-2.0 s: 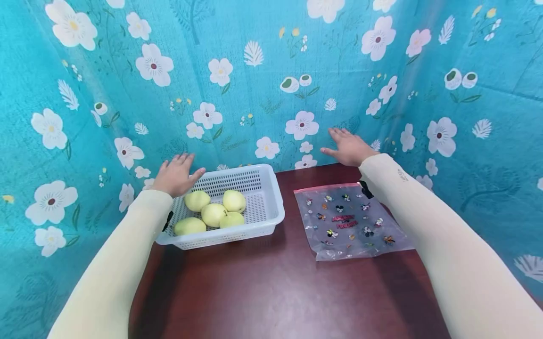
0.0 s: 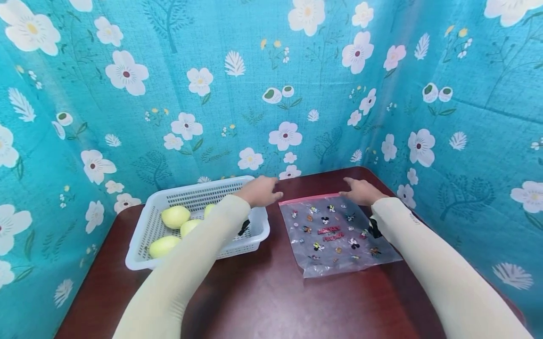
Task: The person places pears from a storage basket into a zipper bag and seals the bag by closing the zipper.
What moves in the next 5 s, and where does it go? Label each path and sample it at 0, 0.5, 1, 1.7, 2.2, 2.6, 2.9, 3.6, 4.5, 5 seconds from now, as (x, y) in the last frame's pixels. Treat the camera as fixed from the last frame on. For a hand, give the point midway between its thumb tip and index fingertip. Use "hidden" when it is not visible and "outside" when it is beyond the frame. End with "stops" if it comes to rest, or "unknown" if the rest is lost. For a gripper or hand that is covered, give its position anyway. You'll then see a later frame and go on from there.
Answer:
clear zipper bag with red zip: (334, 234) (334, 234) (333, 233) (333, 234) (335, 236) (332, 231) (335, 224) (327, 203) (305, 194) (293, 196)
left hand: (285, 187) (303, 198) (305, 208) unknown
right hand: (348, 187) (352, 189) (351, 192) (348, 195) (355, 187) (356, 181) (360, 170) (358, 149) (343, 165) (315, 177)

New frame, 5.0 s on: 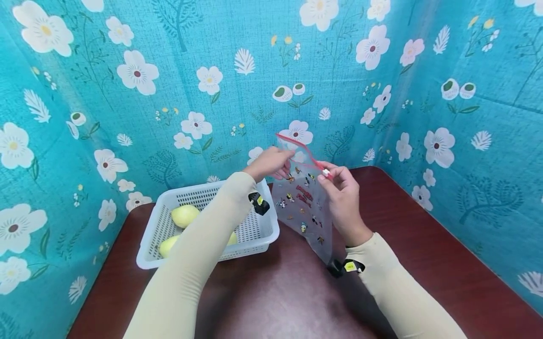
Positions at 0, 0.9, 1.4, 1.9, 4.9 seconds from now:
clear zipper bag with red zip: (304, 198) (302, 194) (297, 205) (295, 187) (325, 206)
left hand: (297, 161) (300, 157) (295, 161) (269, 150) unknown
right hand: (327, 178) (313, 148) (317, 155) (333, 152) (337, 161)

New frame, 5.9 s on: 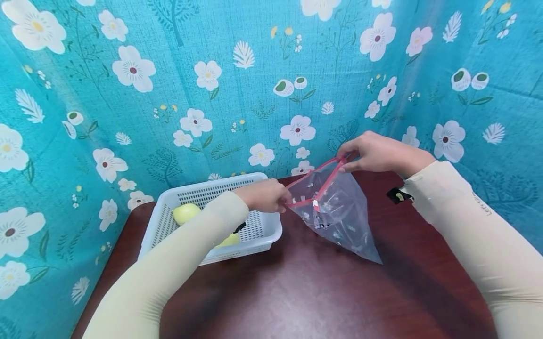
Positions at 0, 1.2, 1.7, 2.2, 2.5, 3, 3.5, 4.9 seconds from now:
clear zipper bag with red zip: (334, 207) (324, 208) (322, 209) (320, 210) (316, 213) (316, 212) (321, 210) (315, 209)
yellow-green pear: (229, 240) (229, 240) (229, 240) (225, 236) (225, 236) (228, 236) (231, 227) (254, 196)
left hand: (292, 211) (251, 209) (240, 230) (233, 237) (233, 236) (234, 236) (239, 229) (261, 198)
right hand: (342, 168) (323, 165) (322, 167) (319, 167) (315, 169) (315, 169) (320, 167) (312, 164)

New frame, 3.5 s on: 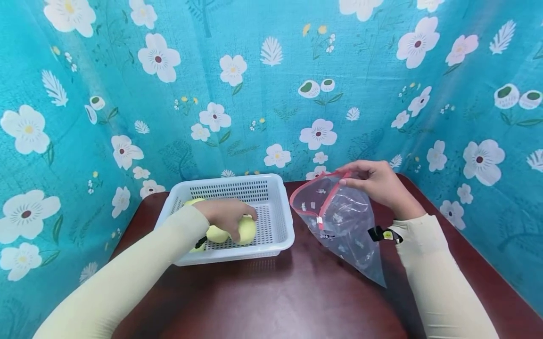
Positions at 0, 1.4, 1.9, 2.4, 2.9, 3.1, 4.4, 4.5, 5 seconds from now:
yellow-green pear: (244, 230) (271, 200) (285, 197) (294, 201) (303, 209) (306, 213) (312, 223) (312, 223) (323, 230)
left hand: (252, 233) (278, 203) (293, 198) (303, 201) (315, 210) (317, 211) (319, 221) (319, 221) (324, 218)
right hand: (344, 176) (335, 172) (334, 174) (328, 175) stops

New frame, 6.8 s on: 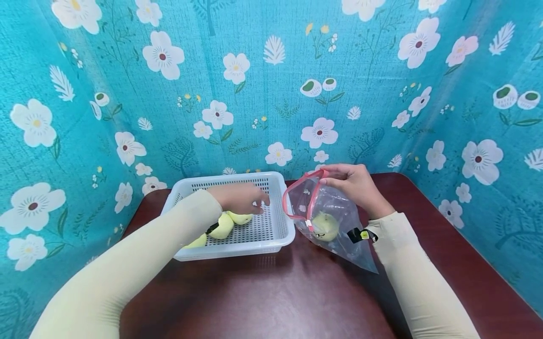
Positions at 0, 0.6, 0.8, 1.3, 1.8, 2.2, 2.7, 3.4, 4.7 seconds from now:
yellow-green pear: (221, 226) (221, 226) (221, 226) (221, 226) (218, 225) (225, 226) (234, 227) (236, 229) (233, 224)
left hand: (270, 212) (254, 214) (248, 213) (232, 210) (226, 213) (234, 217) (243, 219) (243, 229) (241, 224)

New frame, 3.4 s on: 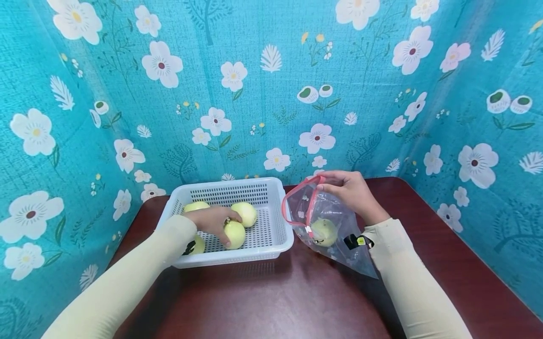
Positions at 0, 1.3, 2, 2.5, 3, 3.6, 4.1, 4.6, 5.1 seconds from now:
yellow-green pear: (233, 234) (230, 228) (229, 224) (233, 218) (237, 213) (245, 206) (256, 204) (272, 200) (283, 202)
left hand: (241, 235) (239, 229) (238, 224) (241, 217) (245, 213) (253, 207) (265, 205) (281, 201) (291, 203)

